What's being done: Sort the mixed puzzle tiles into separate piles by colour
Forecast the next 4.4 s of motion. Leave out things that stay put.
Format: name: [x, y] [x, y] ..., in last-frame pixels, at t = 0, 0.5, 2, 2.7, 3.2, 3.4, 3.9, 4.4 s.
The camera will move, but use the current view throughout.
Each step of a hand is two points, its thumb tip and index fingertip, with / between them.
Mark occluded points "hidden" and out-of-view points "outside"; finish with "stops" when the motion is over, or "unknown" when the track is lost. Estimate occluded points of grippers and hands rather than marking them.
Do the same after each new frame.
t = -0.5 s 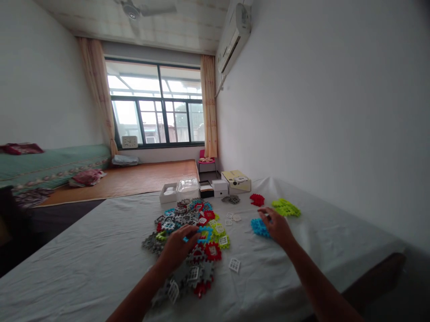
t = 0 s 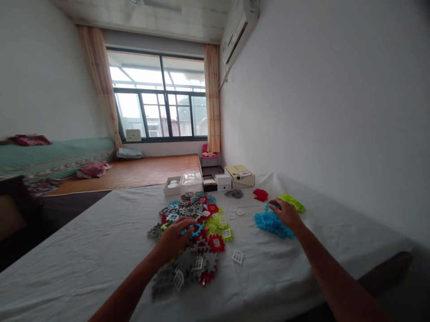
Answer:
blue ring tile: hidden [173, 207] [247, 204] hidden hidden hidden hidden hidden
solid blue tile: [196, 231] [196, 231] [184, 238] [192, 231] [245, 207] [256, 210] [258, 215] [258, 215]
left hand: [194, 229]/[199, 226] [181, 212]/[185, 211] [186, 229]/[189, 229] [190, 226]/[192, 225] [188, 222]/[191, 220] [187, 222]/[190, 220] [187, 223]/[190, 221] [184, 220]/[187, 217]
right hand: [268, 205]/[266, 203] [216, 225]/[211, 224] [247, 198]/[247, 200] [207, 217]/[205, 213] [243, 200]/[242, 201] [255, 202]/[256, 205] [226, 215]/[224, 215] [210, 227]/[204, 219]

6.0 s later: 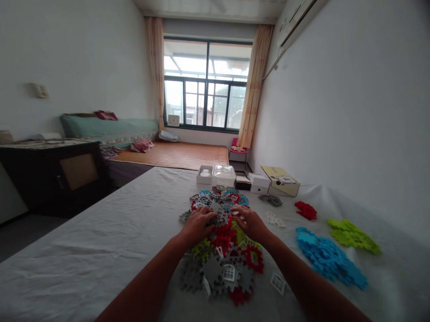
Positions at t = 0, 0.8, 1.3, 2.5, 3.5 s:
grey frame tile: [227, 215] [260, 190] [261, 197] stops
left hand: [213, 227]/[219, 215] [219, 218]/[224, 214] stops
right hand: [235, 217]/[230, 212] [265, 190]/[264, 190] [264, 220]/[262, 214] [321, 212]/[321, 208] [310, 254]/[301, 235]

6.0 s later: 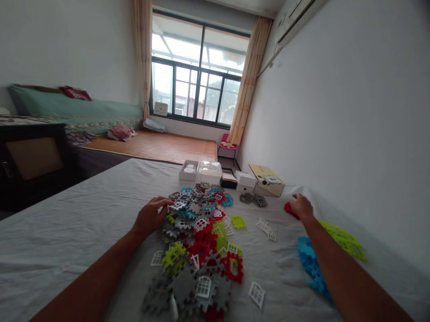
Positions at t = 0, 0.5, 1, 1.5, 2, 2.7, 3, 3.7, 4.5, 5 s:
solid lime tile: [238, 222] [239, 225] [238, 206] [354, 238] hidden hidden hidden hidden hidden hidden
lime tile: hidden hidden hidden hidden [219, 229] [223, 228] [226, 226] [225, 226] [232, 228] [248, 213]
right hand: [279, 194]/[280, 191] [240, 233]/[235, 222] [241, 206]/[237, 208] [363, 230]/[359, 231] [246, 217]/[242, 213] [228, 222]/[227, 223] [233, 222]/[229, 218] [233, 225]/[230, 222] [233, 235]/[229, 221] [253, 214]/[248, 212]

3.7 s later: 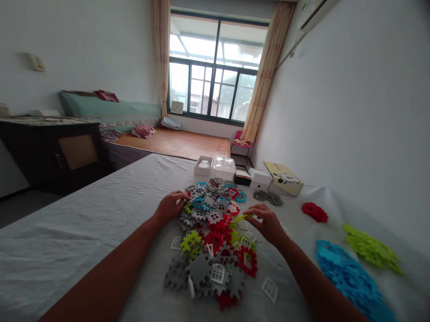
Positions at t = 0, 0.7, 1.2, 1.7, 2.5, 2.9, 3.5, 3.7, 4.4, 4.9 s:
lime tile: [239, 219] [245, 222] [262, 209] hidden hidden hidden hidden hidden hidden hidden
lime tile: hidden hidden hidden hidden [235, 236] [239, 224] [333, 214] [368, 238] hidden hidden
lime frame tile: hidden hidden [254, 242] [254, 242] [254, 242] [254, 242] [254, 242] [254, 242] [254, 233] [276, 215]
right hand: [246, 219]/[244, 216] [246, 229]/[242, 215] [267, 210]/[262, 208] unknown

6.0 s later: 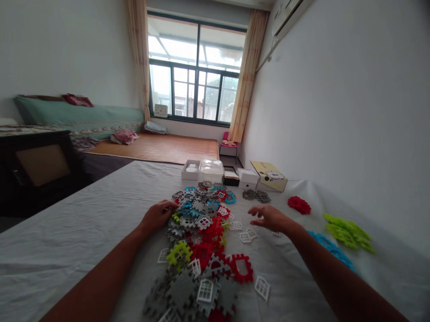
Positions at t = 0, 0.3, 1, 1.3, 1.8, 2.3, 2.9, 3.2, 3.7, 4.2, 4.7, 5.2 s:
white window piece: [236, 224] [236, 224] [236, 224] [236, 224] [236, 224] [236, 224] [236, 224] [236, 224] [236, 224] [236, 227] [238, 224] [253, 212]
right hand: [253, 223]/[250, 216] [236, 229]/[236, 222] [257, 237]/[252, 228] [252, 234]/[248, 230] [247, 235]/[244, 227] [253, 223]/[256, 219] [239, 230]/[239, 226] [234, 235]/[234, 227] [252, 210]/[252, 212] [231, 233]/[231, 227] [244, 219]/[244, 216] [249, 212]/[251, 216]

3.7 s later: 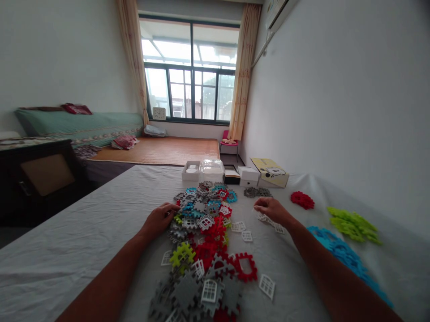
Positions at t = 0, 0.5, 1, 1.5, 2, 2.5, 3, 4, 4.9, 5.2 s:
white arched window piece: [267, 285] [267, 285] [267, 285] [267, 285] [267, 285] [267, 285] [267, 287] [255, 226] hidden hidden
white window piece: [247, 236] [247, 236] [247, 236] [247, 236] [248, 233] [257, 214] hidden hidden hidden hidden
white window piece: [239, 226] [238, 226] [241, 223] [255, 210] hidden hidden hidden hidden hidden hidden
red tile: hidden hidden [226, 211] [226, 211] [226, 211] [226, 211] [226, 211] [226, 211] [229, 213] [240, 207]
right hand: [254, 208]/[254, 210] [234, 232]/[234, 226] [246, 217]/[246, 214] [251, 210]/[253, 214] [247, 244]/[244, 236] [259, 218]/[259, 215] [265, 289]/[262, 271] [256, 234]/[257, 230] [233, 222]/[227, 207] [243, 215]/[235, 201]

